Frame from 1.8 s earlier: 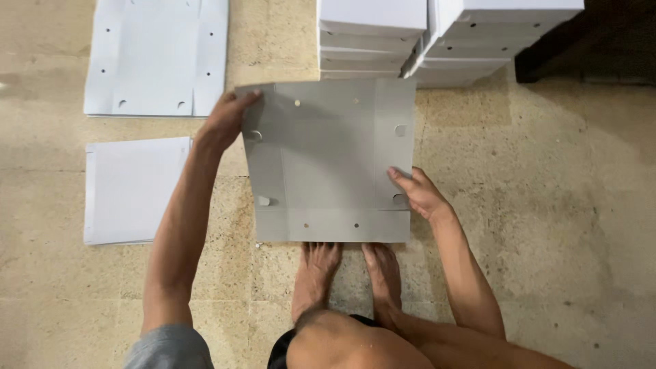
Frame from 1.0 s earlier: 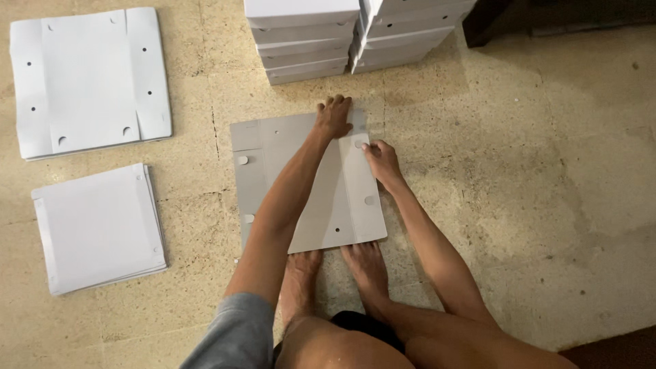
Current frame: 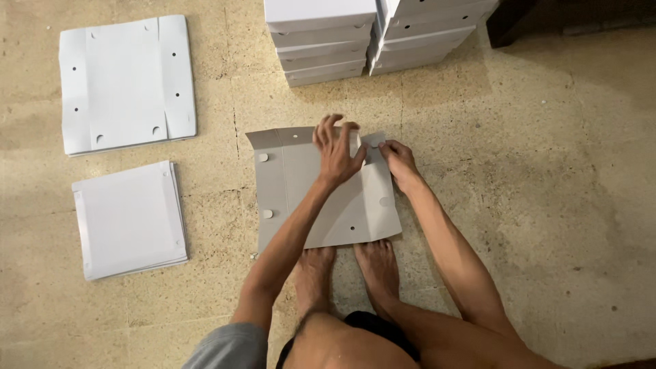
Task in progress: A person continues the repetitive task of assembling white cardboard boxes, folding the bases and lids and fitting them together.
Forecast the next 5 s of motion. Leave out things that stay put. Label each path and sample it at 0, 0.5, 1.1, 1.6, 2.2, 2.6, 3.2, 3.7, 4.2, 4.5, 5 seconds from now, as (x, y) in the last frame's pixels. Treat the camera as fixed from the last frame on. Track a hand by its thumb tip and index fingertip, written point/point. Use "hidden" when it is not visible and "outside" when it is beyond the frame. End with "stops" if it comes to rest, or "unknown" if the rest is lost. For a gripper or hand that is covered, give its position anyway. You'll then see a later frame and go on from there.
gray and white cardboard box base: (324, 193) (316, 194) (312, 193) (312, 195) (310, 192) (301, 187) (306, 190) (308, 190) (307, 188) (307, 190) (296, 176)
left hand: (364, 145)/(356, 130) (351, 147)/(352, 145) (348, 147)/(348, 143) (354, 147)/(352, 145) (355, 146)/(351, 143) (355, 147)/(352, 145) (355, 152)/(354, 146) (348, 142)/(350, 144) (343, 135)/(351, 142) (345, 159)/(344, 157) (329, 251)/(331, 227)
right hand: (377, 143)/(374, 148) (362, 144)/(363, 150) (354, 141)/(360, 144) (355, 144)/(360, 147) (351, 143)/(358, 149) (347, 145)/(353, 150) (359, 140)/(361, 156) (362, 142)/(362, 158) (350, 145)/(353, 150) (354, 149)/(359, 154) (360, 179)/(368, 162)

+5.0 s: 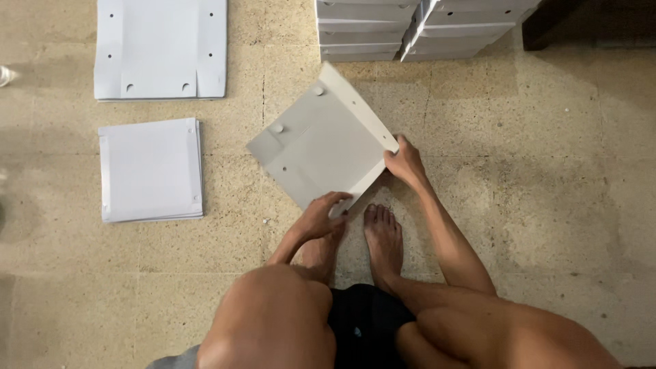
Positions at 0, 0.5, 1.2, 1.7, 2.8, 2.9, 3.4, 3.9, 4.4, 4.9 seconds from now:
gray and white cardboard box base: (324, 144) (333, 149) (318, 143) (335, 122) (320, 119) (318, 118) (310, 121) stops
left hand: (346, 219)/(351, 196) (304, 197)/(306, 178) (334, 128)/(327, 114) (359, 166)/(372, 161) (350, 154)/(346, 159) (350, 153)/(346, 160) (341, 149)/(339, 158) (346, 152)/(342, 162) (350, 152)/(347, 160) (356, 155)/(351, 161)
right hand: (385, 154)/(394, 140) (378, 159)/(396, 155) (374, 120)/(390, 118) (399, 125)/(404, 147) (364, 157)/(369, 158) (360, 158)/(365, 157) (349, 161)/(355, 156) (346, 159)/(353, 153) (349, 155)/(354, 154) (351, 156)/(355, 151)

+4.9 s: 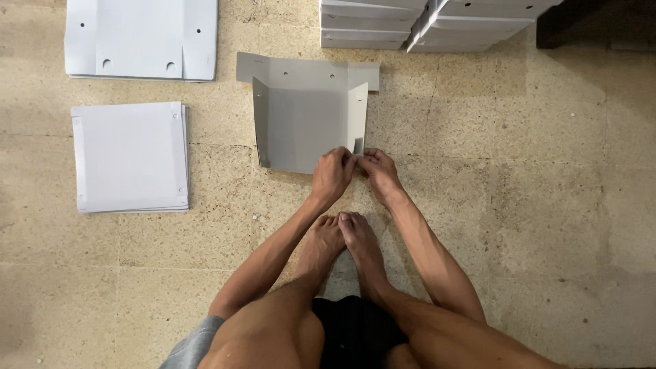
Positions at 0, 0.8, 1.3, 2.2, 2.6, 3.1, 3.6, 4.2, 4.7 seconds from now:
gray and white cardboard box base: (308, 121) (306, 119) (305, 120) (304, 124) (305, 118) (308, 120) (315, 136) (332, 130) (330, 126)
left hand: (355, 157)/(349, 163) (350, 158)/(345, 162) (349, 155)/(346, 158) (344, 157)/(348, 158) (339, 158)/(343, 157) (317, 149)/(313, 132) (279, 178)/(278, 181) (294, 167)/(291, 167) (303, 153)/(282, 108)
right hand: (350, 158)/(354, 152) (352, 158)/(350, 162) (348, 157)/(352, 162) (352, 157)/(345, 164) (346, 159)/(342, 163) (341, 162)/(350, 176) (356, 165)/(365, 171) (369, 169)/(377, 169) (370, 150)/(385, 129)

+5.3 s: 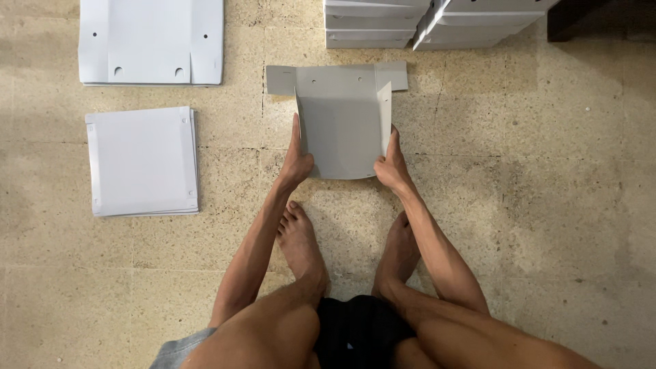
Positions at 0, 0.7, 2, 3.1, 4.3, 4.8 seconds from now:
gray and white cardboard box base: (341, 128) (346, 139) (342, 148) (341, 150) (334, 152) (331, 153)
left hand: (310, 162)/(296, 112) (368, 89)/(377, 63) (386, 122)/(379, 114) (384, 127)/(385, 118) (380, 127)/(381, 118) (373, 138)/(368, 114)
right hand: (380, 157)/(390, 123) (384, 105)/(390, 103) (393, 114)/(389, 122) (387, 116)/(395, 123) (385, 114)/(381, 135) (381, 123)/(383, 137)

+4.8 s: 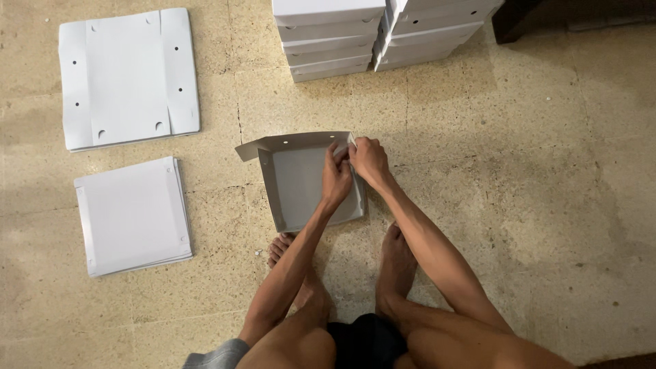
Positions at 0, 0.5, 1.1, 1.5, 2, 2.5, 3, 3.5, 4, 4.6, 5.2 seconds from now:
gray and white cardboard box base: (309, 181) (310, 180) (308, 178) (314, 175) (322, 163) (302, 156) (309, 151) (303, 151) (307, 151) (300, 147) (296, 149)
left hand: (345, 162)/(337, 140) (349, 171)/(349, 151) (339, 175)/(339, 166) (358, 206)/(361, 187) (281, 189)/(290, 184) (361, 192)/(353, 191) (349, 195)/(346, 200) (352, 197)/(347, 195) (336, 194)/(333, 198) (335, 175)/(331, 172) (339, 167)/(329, 178)
right hand: (351, 146)/(356, 158) (349, 146)/(355, 154) (345, 173)/(355, 156) (378, 141)/(382, 135) (377, 139)/(388, 129) (351, 170)/(362, 175) (352, 168)/(370, 171) (351, 172)/(358, 180) (353, 176)/(359, 183) (341, 181)/(342, 191) (336, 189)/(337, 190)

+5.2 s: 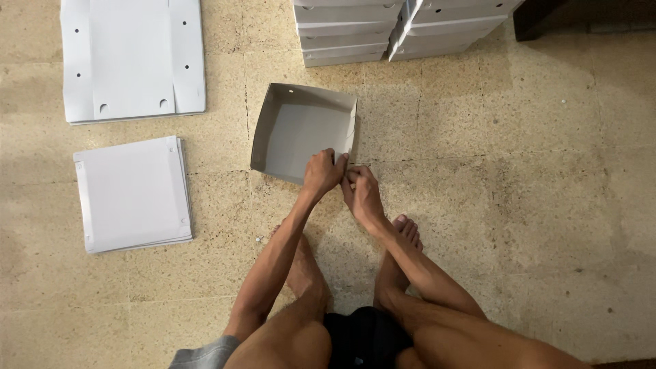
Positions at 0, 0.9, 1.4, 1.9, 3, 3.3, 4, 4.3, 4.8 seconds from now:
gray and white cardboard box base: (304, 135) (296, 133) (295, 134) (293, 132) (295, 133) (287, 136) (286, 136) (286, 137) (290, 139)
left hand: (347, 157)/(336, 167) (327, 158)/(329, 166) (328, 162)/(328, 170) (332, 159)/(331, 164) (332, 159)/(330, 169) (335, 159)/(331, 166) (325, 158)/(326, 161) (330, 161)/(331, 160) (334, 164)/(335, 165)
right hand: (343, 179)/(344, 180) (347, 167)/(345, 171) (342, 167)/(341, 171) (335, 164)/(335, 169) (332, 165)/(338, 168) (330, 163)/(326, 166) (341, 161)/(335, 163) (343, 159)/(339, 163) (343, 164)/(341, 166)

